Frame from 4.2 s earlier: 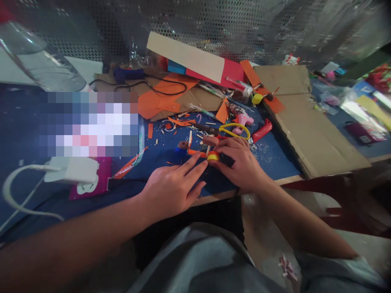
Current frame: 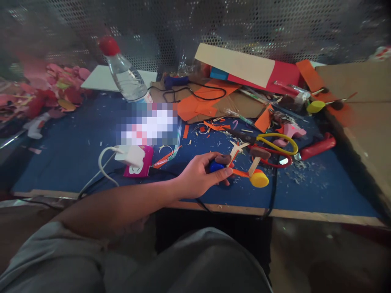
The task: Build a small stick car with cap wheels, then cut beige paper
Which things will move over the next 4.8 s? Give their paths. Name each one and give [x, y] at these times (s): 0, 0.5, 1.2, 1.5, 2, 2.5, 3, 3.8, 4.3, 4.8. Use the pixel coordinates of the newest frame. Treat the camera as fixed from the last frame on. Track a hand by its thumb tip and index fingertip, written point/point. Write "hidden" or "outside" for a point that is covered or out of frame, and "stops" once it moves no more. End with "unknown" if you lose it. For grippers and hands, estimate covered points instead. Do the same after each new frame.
small stick car with bottle cap wheels: [241, 170] [240, 170] [232, 155] [229, 153] [227, 150] [230, 155] stops
short wooden stick: [238, 146] [238, 147] [222, 135] [217, 131] [214, 129] [221, 134] [225, 139] [225, 145] stops
left hand: [240, 172]/[229, 168] [239, 171]/[229, 168] [225, 154]/[220, 154] [223, 150]/[219, 151] [220, 149]/[217, 150] [225, 154]/[218, 156] [228, 157]/[221, 159] [225, 160]/[220, 159] stops

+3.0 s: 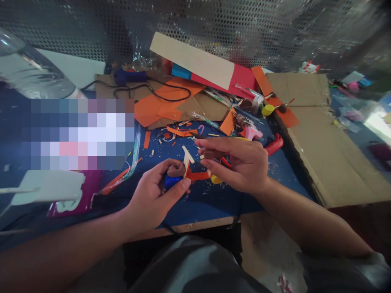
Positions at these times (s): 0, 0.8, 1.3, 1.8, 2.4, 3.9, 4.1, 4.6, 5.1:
small stick car with bottle cap wheels: [195, 174] [199, 173] [199, 173] [198, 172] [197, 171] [197, 173] [196, 171] [186, 150] [185, 159]
short wooden stick: [188, 155] [190, 160] [190, 162] [189, 161] [188, 159] [193, 159] [190, 159] [178, 132] [186, 153]
left hand: [193, 177]/[186, 178] [191, 179]/[186, 177] [193, 178]/[188, 175] [191, 179]/[187, 175] [192, 178]/[185, 176] [193, 177]/[187, 176] [193, 177]/[185, 175] [187, 168]/[180, 155] [200, 187]/[185, 168]
right hand: [201, 166]/[196, 144] [215, 163]/[197, 149] [212, 167]/[202, 157] [207, 173]/[198, 156] [218, 153]/[202, 151] [217, 155]/[201, 151] [224, 143]/[204, 143] [217, 134]/[211, 123] [195, 166]/[191, 162]

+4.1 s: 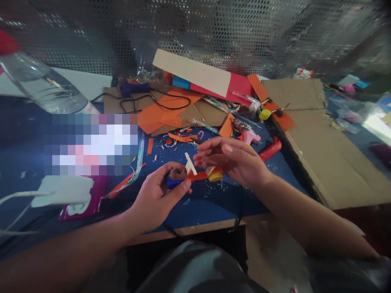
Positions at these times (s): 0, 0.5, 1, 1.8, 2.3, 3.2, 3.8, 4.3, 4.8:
small stick car with bottle cap wheels: [195, 174] [186, 154] [186, 163] [188, 166] stops
short wooden stick: [191, 163] [179, 138] [187, 158] [192, 168] [191, 165] [191, 172] [192, 166] [191, 172] [181, 168]
left hand: [193, 180]/[186, 178] [188, 171]/[182, 159] [201, 190]/[187, 172] [200, 191]/[189, 179] [199, 186]/[189, 182] [194, 175]/[193, 173] [194, 177]/[192, 169] [191, 177]/[191, 172] [177, 163]/[176, 165]
right hand: [220, 147]/[202, 148] [214, 139]/[210, 129] [196, 169]/[192, 166] [195, 170]/[193, 165] [196, 170]/[194, 165] [196, 174]/[196, 176] [200, 168]/[197, 171] [194, 175]/[196, 173] [190, 179]/[191, 172]

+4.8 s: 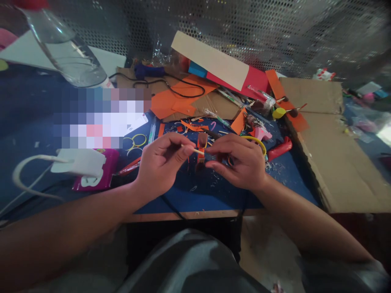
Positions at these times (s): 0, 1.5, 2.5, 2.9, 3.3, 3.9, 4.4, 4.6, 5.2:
short wooden stick: [197, 151] [203, 160] stops
left hand: [194, 145]/[191, 149] [205, 164]/[200, 165] [205, 166]/[204, 165] [208, 166]/[203, 168] [207, 166]/[203, 167] [206, 166]/[201, 169] [205, 166]/[201, 167] stops
right hand: [203, 164]/[205, 156] [209, 158]/[206, 162] [210, 161]/[208, 161] [210, 159]/[210, 164] [209, 157]/[209, 163] [207, 159]/[207, 163] [209, 155]/[209, 157] [211, 160]/[209, 156] [209, 157]/[209, 160]

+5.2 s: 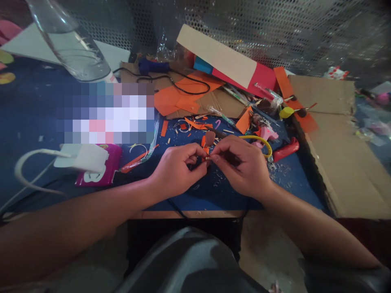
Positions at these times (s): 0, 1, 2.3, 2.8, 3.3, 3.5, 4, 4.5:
pink hot glue gun: [266, 131] [266, 131] hidden [285, 115] [311, 104] [306, 105] [300, 108] [295, 112]
small orange paper piece: [244, 121] [244, 121] [244, 121] [292, 79] [289, 85] [278, 92] [270, 95] [266, 100]
right hand: [214, 156]/[213, 159] [226, 135]/[230, 149] unknown

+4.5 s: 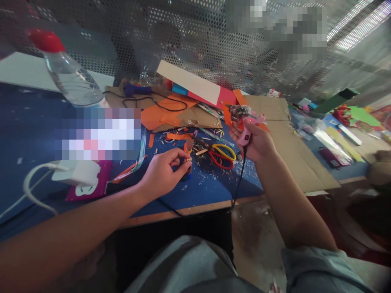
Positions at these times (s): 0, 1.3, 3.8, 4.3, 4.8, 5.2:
pink hot glue gun: [248, 122] [235, 121] hidden hidden hidden [221, 148]
small orange paper piece: [227, 115] [219, 130] stops
left hand: [192, 163]/[188, 161] [187, 155]/[185, 155] [189, 160]/[187, 159] stops
right hand: [244, 118]/[243, 123] [239, 142]/[228, 130] unknown

